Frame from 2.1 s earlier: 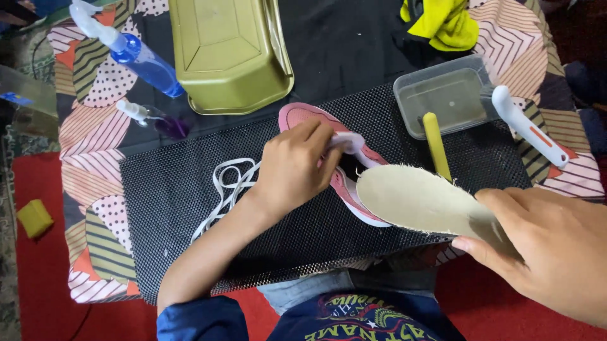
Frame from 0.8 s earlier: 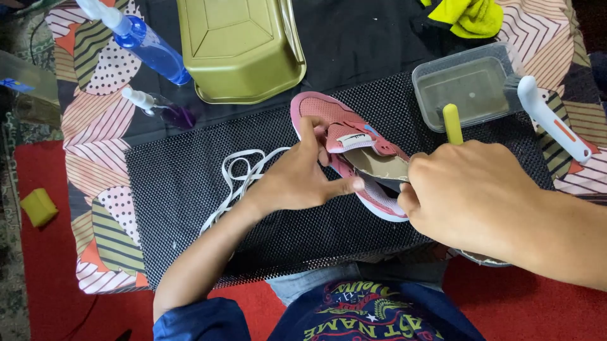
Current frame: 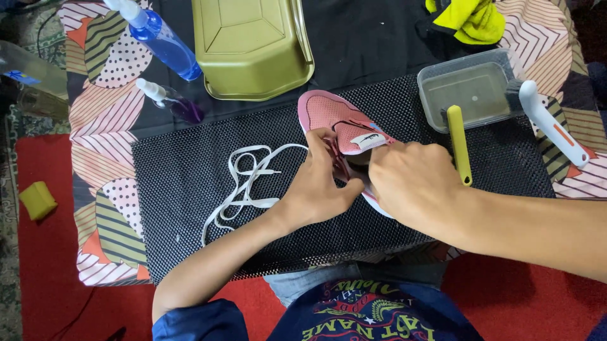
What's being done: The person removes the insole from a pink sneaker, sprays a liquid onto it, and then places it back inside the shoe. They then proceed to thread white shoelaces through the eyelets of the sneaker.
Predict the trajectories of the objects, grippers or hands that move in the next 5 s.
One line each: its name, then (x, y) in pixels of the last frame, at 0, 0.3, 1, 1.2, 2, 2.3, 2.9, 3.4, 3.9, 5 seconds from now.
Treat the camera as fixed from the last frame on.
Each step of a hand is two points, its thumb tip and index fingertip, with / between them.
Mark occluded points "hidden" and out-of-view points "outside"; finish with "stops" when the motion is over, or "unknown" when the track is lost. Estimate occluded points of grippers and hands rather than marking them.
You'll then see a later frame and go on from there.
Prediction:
beige insole: (361, 163) (359, 163) (369, 161) (371, 163) (390, 168) (389, 172) (380, 167) (379, 168) (363, 180) (363, 180)
left hand: (352, 180)/(336, 141) (351, 181)/(336, 142) (355, 179)/(337, 143) (353, 178)/(338, 142) (362, 176)/(344, 139) (360, 176)/(343, 139) (358, 173)/(341, 136) (360, 174)/(342, 135) (354, 170)/(340, 124) (335, 164)/(336, 134)
right hand: (381, 174)/(392, 183) (376, 173)/(389, 169) (368, 174)/(397, 158) (361, 179)/(401, 157) (401, 203)/(415, 192) (401, 208)/(412, 196) (390, 205)/(398, 196) (391, 210)/(404, 200) (401, 220)/(393, 203) (373, 153)/(368, 137)

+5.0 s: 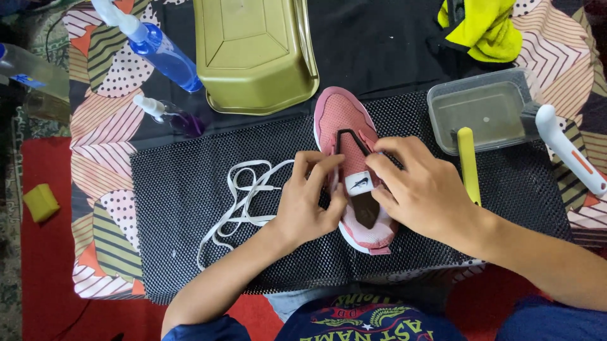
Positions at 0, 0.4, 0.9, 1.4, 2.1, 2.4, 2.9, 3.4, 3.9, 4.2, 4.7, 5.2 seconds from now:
white shoelace: (242, 204) (242, 204) (242, 204) (242, 204) (242, 204) (266, 197) (271, 189) (312, 137) (207, 173) (262, 161) (233, 167) (237, 164)
left hand: (337, 189)/(339, 159) (351, 205)/(337, 159) (342, 195)/(335, 159) (349, 192)/(340, 159) (338, 200)/(337, 166) (276, 184)/(273, 167) (290, 157)/(287, 161) (320, 140)/(318, 145) (194, 138)/(195, 147) (284, 129)/(281, 98) (318, 109)/(310, 127) (345, 130)/(329, 140)
right hand: (377, 179)/(372, 164) (366, 178)/(369, 168) (378, 179)/(377, 166) (433, 176)/(470, 155) (418, 185)/(444, 163) (346, 183)/(369, 155) (310, 145)/(313, 125) (341, 101)/(369, 115) (344, 113)/(350, 118) (319, 121)/(324, 124) (332, 122)/(340, 112) (345, 131)/(347, 125)

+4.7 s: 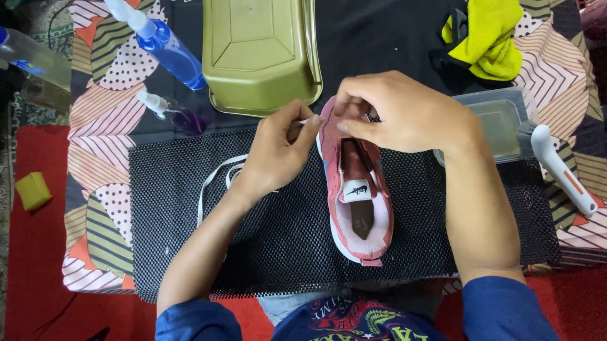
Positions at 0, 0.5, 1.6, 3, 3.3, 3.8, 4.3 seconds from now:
left hand: (320, 118)/(311, 136) (345, 140)/(329, 149) (330, 142)/(333, 149) (329, 152)/(327, 161) (330, 152)/(326, 161) (329, 144)/(322, 156) (328, 145)/(321, 157)
right hand: (334, 132)/(341, 122) (345, 141)/(347, 135) (346, 148)/(349, 135) (343, 154)/(344, 136) stops

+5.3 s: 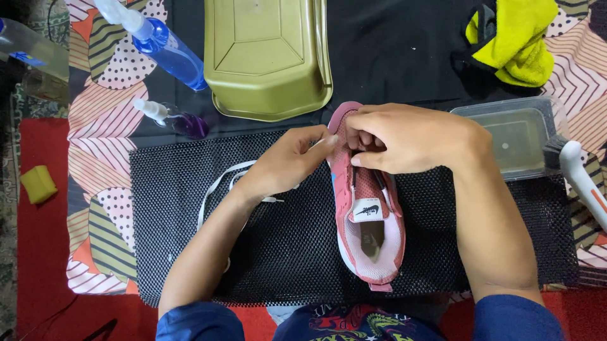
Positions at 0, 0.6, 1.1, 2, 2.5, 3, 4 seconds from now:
left hand: (336, 136)/(334, 162) (326, 153)/(326, 178) (334, 155)/(333, 175) (340, 158)/(339, 174) (341, 160)/(340, 167) (343, 169)/(340, 168) (340, 174)/(336, 173)
right hand: (353, 161)/(354, 150) (354, 156)/(355, 150) (355, 156)/(354, 149) (359, 159)/(355, 150) (354, 157)/(354, 152) (355, 166)/(364, 163) (351, 179)/(365, 179)

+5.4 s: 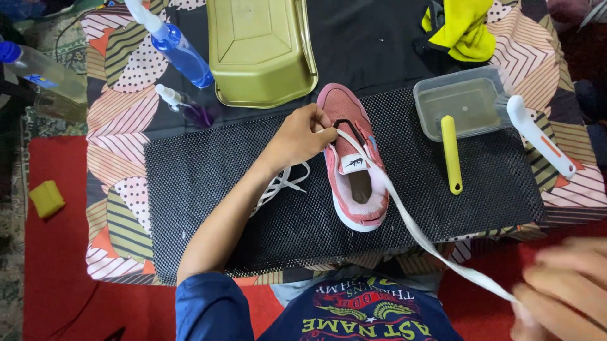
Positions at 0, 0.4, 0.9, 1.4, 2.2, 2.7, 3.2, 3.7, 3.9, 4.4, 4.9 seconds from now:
white shoelace: (356, 147) (356, 144) (303, 137) (291, 154) (322, 121) (249, 122) (288, 89) (278, 119) (275, 115) (270, 122) (271, 120)
left hand: (331, 133)/(328, 131) (336, 126)/(325, 125) (289, 146)/(301, 136) (291, 178)/(289, 178) (336, 141)/(327, 120) (227, 52)/(217, 101) (238, 51)/(210, 26) (363, 137)/(366, 131) (346, 127)/(345, 125) (347, 139)/(338, 132) (348, 136)/(341, 132)
right hand: (521, 308)/(517, 295) (482, 194)/(490, 191) (358, 169)/(352, 167) (347, 162)/(343, 161) (364, 57)/(364, 92) (449, 52)/(445, 47) (407, 78)/(401, 76) (377, 94)/(375, 93) (371, 105)/(368, 102) (362, 121)/(364, 125) (363, 117)/(363, 119)

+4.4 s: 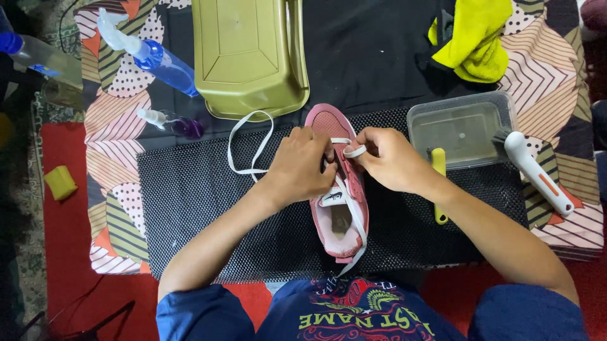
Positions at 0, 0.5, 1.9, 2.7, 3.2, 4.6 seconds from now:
pink sneaker: (337, 183) (337, 182) (336, 184) (332, 183) (330, 187) (329, 242)
white shoelace: (253, 147) (253, 147) (254, 148) (257, 172) (259, 204) (270, 215)
left hand: (334, 167)/(326, 159) (334, 165)/(327, 160) (332, 164)/(330, 161) (282, 239)/(278, 240) (236, 326)/outside (339, 253)/(351, 237)
right hand: (351, 150)/(353, 153) (350, 148)/(351, 149) (338, 183)/(349, 154) (345, 171)/(352, 153) (336, 172)/(347, 160) (391, 246)/(374, 240)

